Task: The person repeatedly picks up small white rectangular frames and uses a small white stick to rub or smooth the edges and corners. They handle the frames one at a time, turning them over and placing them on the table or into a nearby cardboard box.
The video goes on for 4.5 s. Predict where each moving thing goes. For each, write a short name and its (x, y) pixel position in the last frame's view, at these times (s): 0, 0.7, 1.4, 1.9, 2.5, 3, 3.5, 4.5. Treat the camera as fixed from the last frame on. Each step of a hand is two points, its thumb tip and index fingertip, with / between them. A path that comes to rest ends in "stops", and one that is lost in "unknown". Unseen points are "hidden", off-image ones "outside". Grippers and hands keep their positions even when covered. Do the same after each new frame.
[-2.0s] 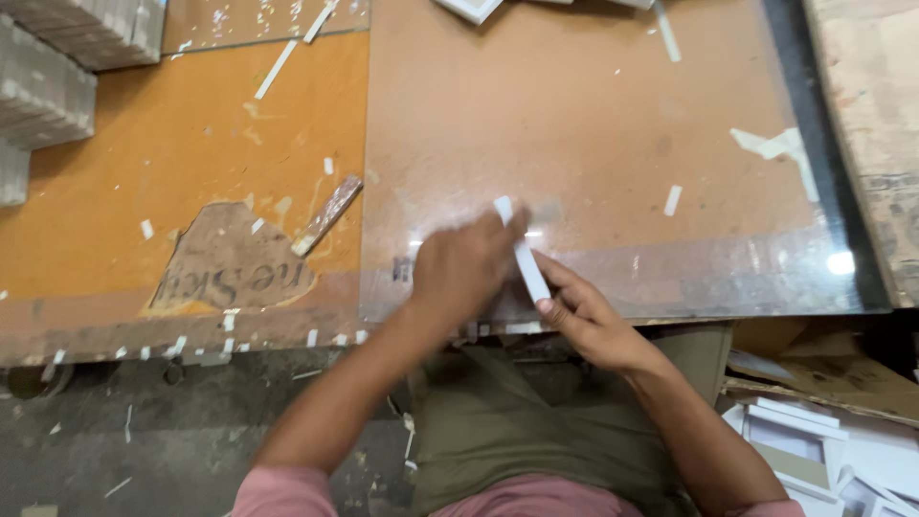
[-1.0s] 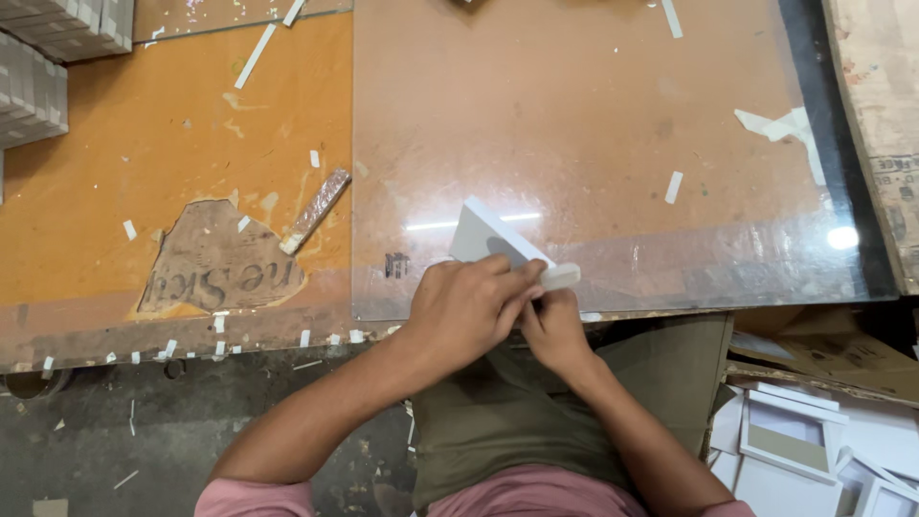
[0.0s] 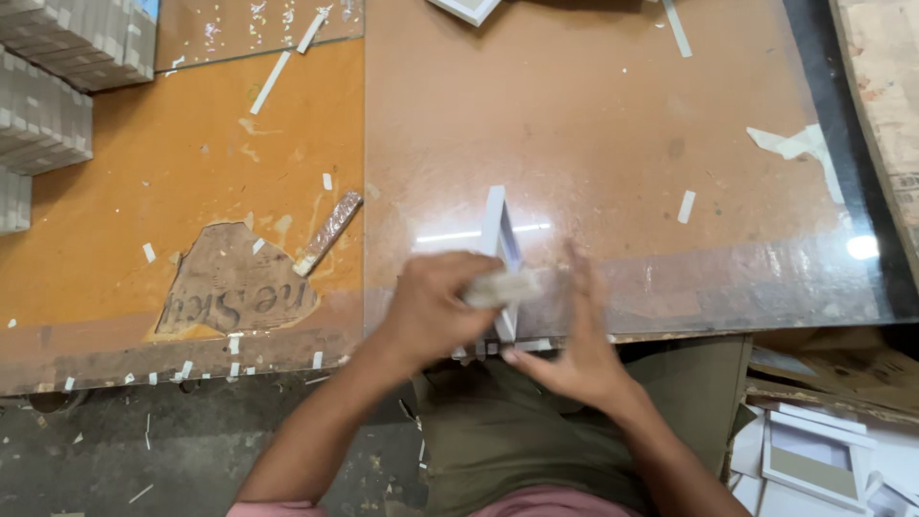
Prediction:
small white smoothing stick: (481, 292) (518, 309) (533, 346) (425, 225) (526, 333) (511, 341) (401, 246) (487, 277)
small white rectangular frame: (501, 258) (499, 272) (496, 289) (511, 286) (515, 271) (519, 275) (741, 384) hidden
small white rectangular frame: hidden hidden hidden hidden hidden outside outside (545, 231)
left hand: (504, 301)/(503, 265) (511, 296)/(517, 269) (544, 365)/(541, 312) (430, 220)/(429, 210) (531, 333)/(538, 317) (508, 350)/(528, 340) (421, 235)/(417, 222) (491, 267)/(498, 229)
right hand: (513, 346)/(557, 256) (496, 313)/(505, 264) (501, 362)/(503, 280) (516, 297)/(557, 252) (520, 327)/(578, 241) (531, 348)/(540, 241) (794, 425)/(830, 373) (549, 276)/(561, 225)

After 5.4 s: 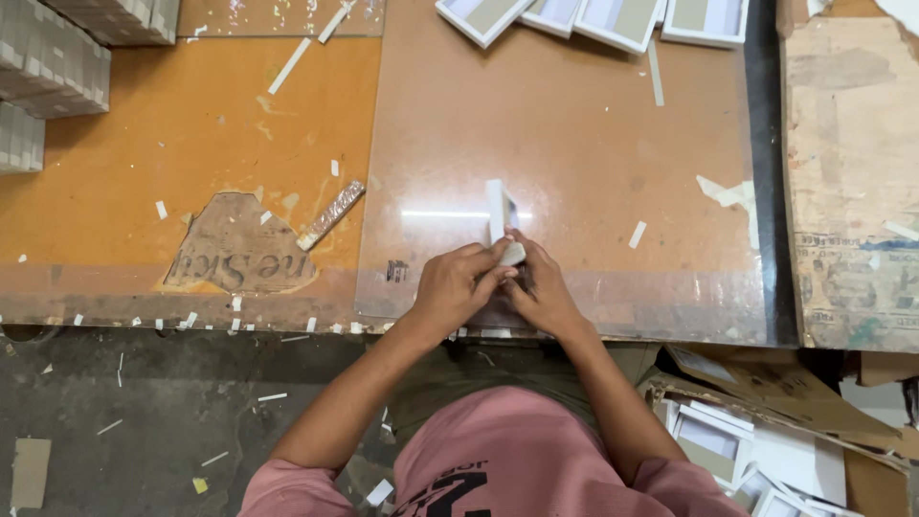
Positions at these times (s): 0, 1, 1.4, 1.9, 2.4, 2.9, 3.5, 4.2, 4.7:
small white smoothing stick: (503, 258) (482, 206) (507, 296) (475, 221) (495, 279) (397, 189) (383, 207) (303, 163) (209, 85)
small white rectangular frame: (501, 223) (505, 255) (513, 266) (517, 273) (490, 248) (491, 242) (465, 170) (390, 125) (310, 14)
small white rectangular frame: (619, 17) (619, 17) (619, 17) (619, 17) (619, 17) (619, 17) (619, 17) (619, 17) (601, 84)
left hand: (511, 274)/(508, 243) (476, 193)/(482, 185) (492, 301)/(515, 279) (483, 211)/(488, 188) (496, 286)/(506, 262) (408, 189)/(410, 190) (432, 197)/(427, 167) (360, 155)/(357, 136) (282, 70)/(266, 45)
right hand: (509, 282)/(512, 242) (514, 287)/(513, 236) (495, 315)/(517, 228) (511, 285)/(532, 220) (497, 289)/(502, 240) (493, 284)/(481, 257) (491, 145)/(470, 87) (568, 108)/(571, 87) (560, 112)/(569, 104)

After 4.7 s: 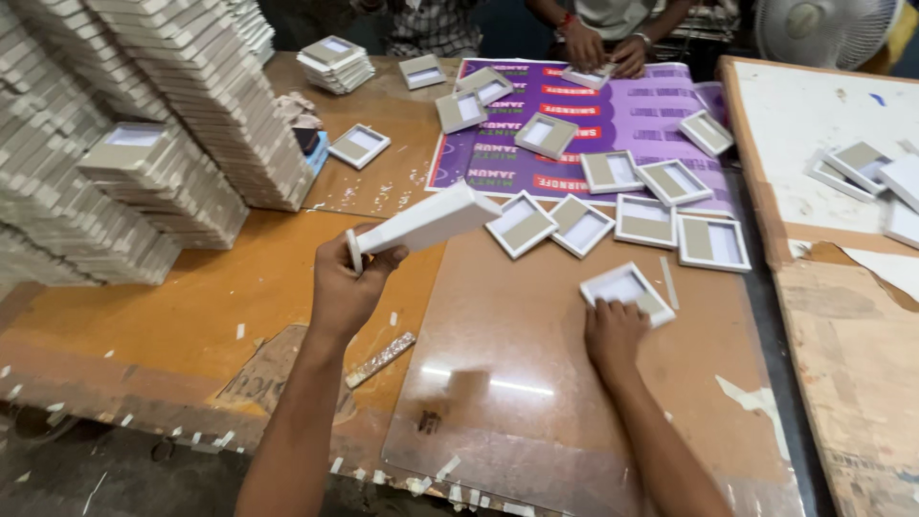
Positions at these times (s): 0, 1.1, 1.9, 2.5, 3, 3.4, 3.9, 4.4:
small white smoothing stick: (353, 251) hidden (491, 401) (502, 404) (542, 370) stops
small white rectangular frame: (428, 220) hidden (511, 365) (537, 420) (543, 425) (540, 431) (545, 433) (548, 434)
small white rectangular frame: (627, 297) (637, 347) (646, 359) stops
left hand: (403, 250)/(398, 234) (198, 44)/(174, 53) (529, 401)/(507, 383) (535, 428)/(510, 399) (554, 379)/(542, 371) (559, 390)/(553, 386) (555, 399)/(557, 385) (555, 397)/(551, 384)
right hand: (590, 312)/(598, 306) (594, 347)/(603, 338) (610, 387)/(603, 381) (565, 429)/(575, 409) (571, 412)/(576, 401) (577, 409)/(577, 403) (571, 407)/(568, 389) (568, 416)/(567, 395)

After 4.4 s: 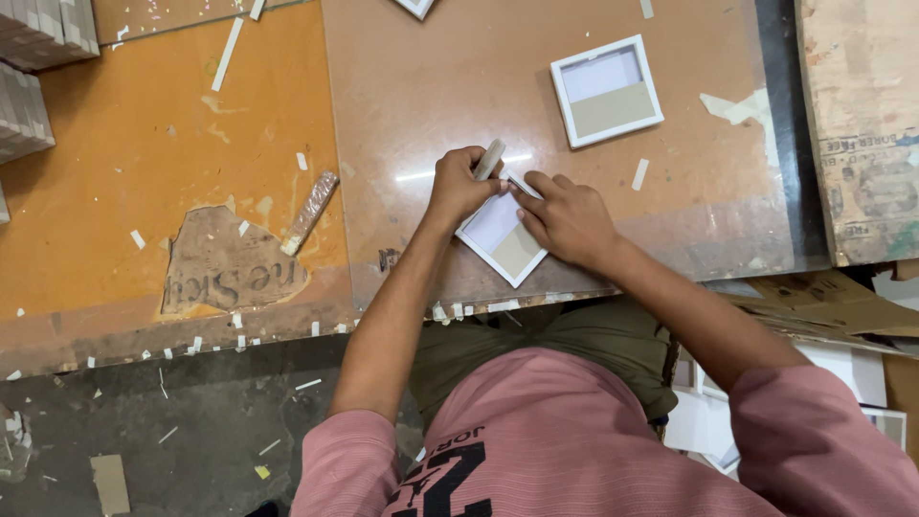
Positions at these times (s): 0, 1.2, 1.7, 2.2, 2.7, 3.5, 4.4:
small white smoothing stick: (488, 161) (498, 177) (498, 200) (509, 235) (504, 230) (521, 165) (520, 202)
small white rectangular frame: (507, 231) (522, 214) (521, 211) (513, 207) (517, 193) stops
left hand: (505, 185)/(498, 171) (534, 160)/(544, 143) (524, 192)/(534, 177) (546, 230)/(557, 208) (545, 228)/(555, 213) (558, 168)/(566, 149) (551, 189)/(567, 172)
right hand: (522, 208)/(516, 183) (546, 242)/(564, 205) (542, 241)/(566, 219) (547, 238)/(577, 212) (544, 238)/(563, 203) (548, 226)/(561, 208) (550, 225)/(562, 209)

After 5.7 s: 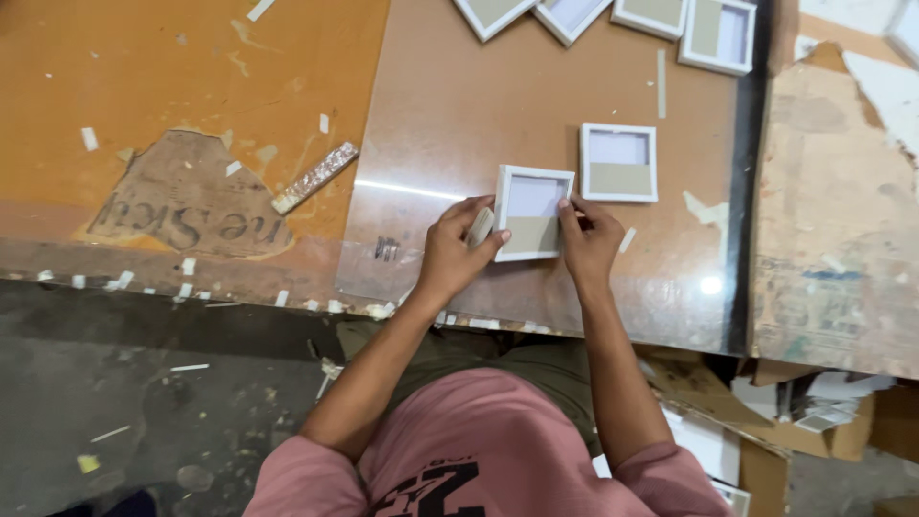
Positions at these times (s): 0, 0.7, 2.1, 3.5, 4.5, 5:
small white smoothing stick: (478, 227) (523, 302) (461, 227) (409, 292) (516, 176) (551, 255)
small white rectangular frame: (533, 214) (577, 255) (516, 249) hidden hidden hidden
small white rectangular frame: (619, 162) (619, 162) (619, 162) (619, 162) (544, 231) (503, 216)
left hand: (506, 232)/(493, 193) (551, 292)/(549, 250) (503, 215)/(511, 195) (439, 295)/(443, 274) (550, 191)/(576, 156) (536, 262)/(570, 231)
right hand: (563, 198)/(571, 190) (631, 206)/(603, 197) (504, 301)/(565, 225) (643, 403)/(730, 372) (568, 258)/(559, 218) (552, 260)/(525, 239)

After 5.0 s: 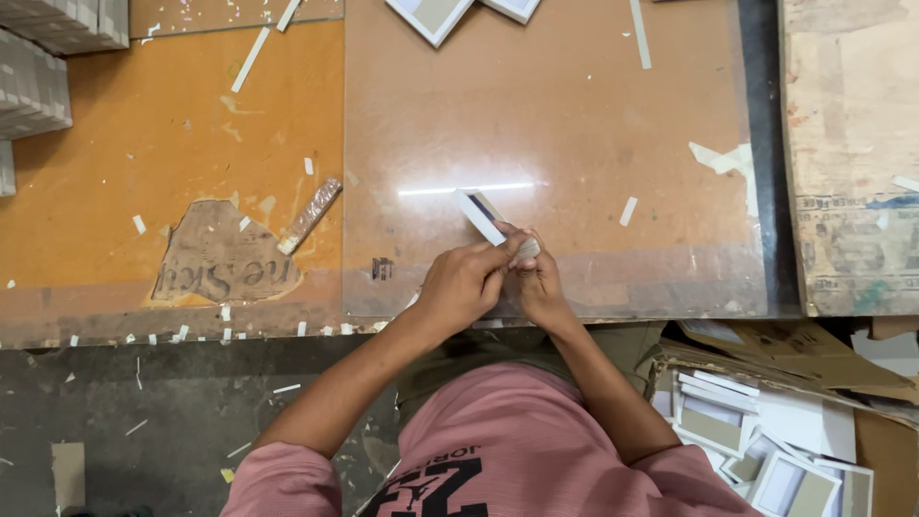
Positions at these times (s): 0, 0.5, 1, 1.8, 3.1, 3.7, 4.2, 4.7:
small white smoothing stick: (514, 254) (468, 212) (480, 262) (468, 269) (421, 257) (411, 293) (388, 284) (424, 294)
small white rectangular frame: (487, 224) (495, 221) (474, 241) (452, 250) (475, 262) (476, 246) (460, 265) (450, 252)
left hand: (501, 263)/(528, 228) (485, 223)/(479, 190) (465, 258)/(487, 230) (477, 277)/(482, 263) (434, 251)/(452, 239) (416, 296)/(428, 276) (419, 262)/(421, 244) (447, 296)/(454, 273)
right hand: (524, 259)/(501, 243) (505, 270)/(500, 236) (494, 271)/(482, 246) (487, 283)/(478, 263) (501, 313)/(516, 250) (468, 306)/(504, 263) (481, 295)/(505, 268) (479, 292)/(503, 271)

